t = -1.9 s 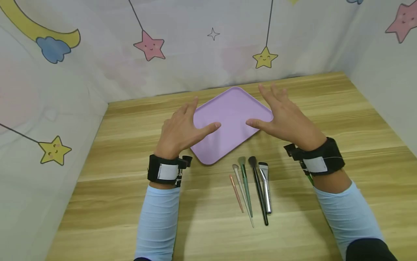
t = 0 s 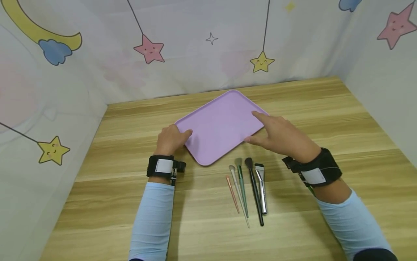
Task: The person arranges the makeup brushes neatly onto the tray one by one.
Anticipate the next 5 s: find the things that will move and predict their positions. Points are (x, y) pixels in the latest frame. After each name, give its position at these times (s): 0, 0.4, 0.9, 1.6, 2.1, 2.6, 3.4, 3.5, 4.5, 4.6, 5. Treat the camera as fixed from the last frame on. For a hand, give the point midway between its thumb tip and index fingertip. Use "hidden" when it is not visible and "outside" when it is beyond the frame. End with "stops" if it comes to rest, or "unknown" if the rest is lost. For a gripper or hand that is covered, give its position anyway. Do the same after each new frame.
purple plastic tray: (222, 126) (222, 126) (224, 126) (225, 124) (227, 124) (231, 124) (233, 124) stops
left hand: (183, 134) (183, 141) (179, 133) (180, 131) (186, 142) (186, 133) (186, 129) (186, 128) (188, 126) stops
right hand: (245, 126) (248, 131) (248, 137) (254, 142) (252, 143) (252, 149) (259, 162) (260, 163) (263, 178) stops

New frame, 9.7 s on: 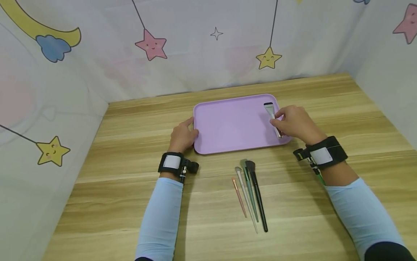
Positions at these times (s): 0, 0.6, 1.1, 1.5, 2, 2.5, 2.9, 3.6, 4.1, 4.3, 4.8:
right hand: (267, 121) (269, 122) (269, 123) (269, 124) (271, 123) (266, 123) (261, 127) (257, 133) (253, 139) (252, 141) (251, 144)

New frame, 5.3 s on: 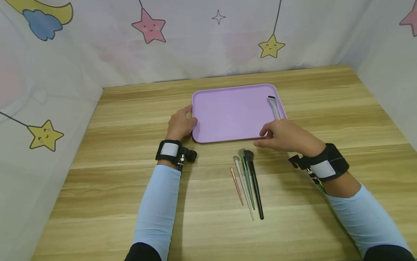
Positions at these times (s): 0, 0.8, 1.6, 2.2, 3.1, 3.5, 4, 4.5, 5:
black makeup brush: (255, 184) (255, 184) (255, 184) (255, 184) (260, 180) (262, 178) (260, 168) (257, 154) (255, 146)
right hand: (253, 141) (254, 152) (254, 163) (255, 170) (257, 172) (258, 169) (255, 163) (250, 153) (248, 143)

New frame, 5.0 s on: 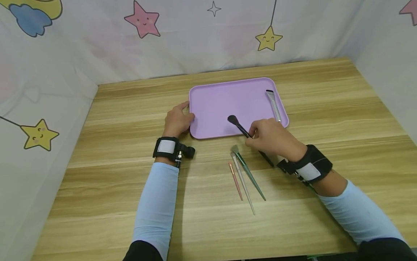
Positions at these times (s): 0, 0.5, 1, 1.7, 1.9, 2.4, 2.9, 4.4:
black makeup brush: (252, 141) (254, 133) (254, 129) (256, 125) (257, 124) (259, 121) (260, 120) (258, 113)
right hand: (245, 139) (248, 131) (248, 127) (250, 123) (251, 122) (253, 119) (254, 117) (252, 111)

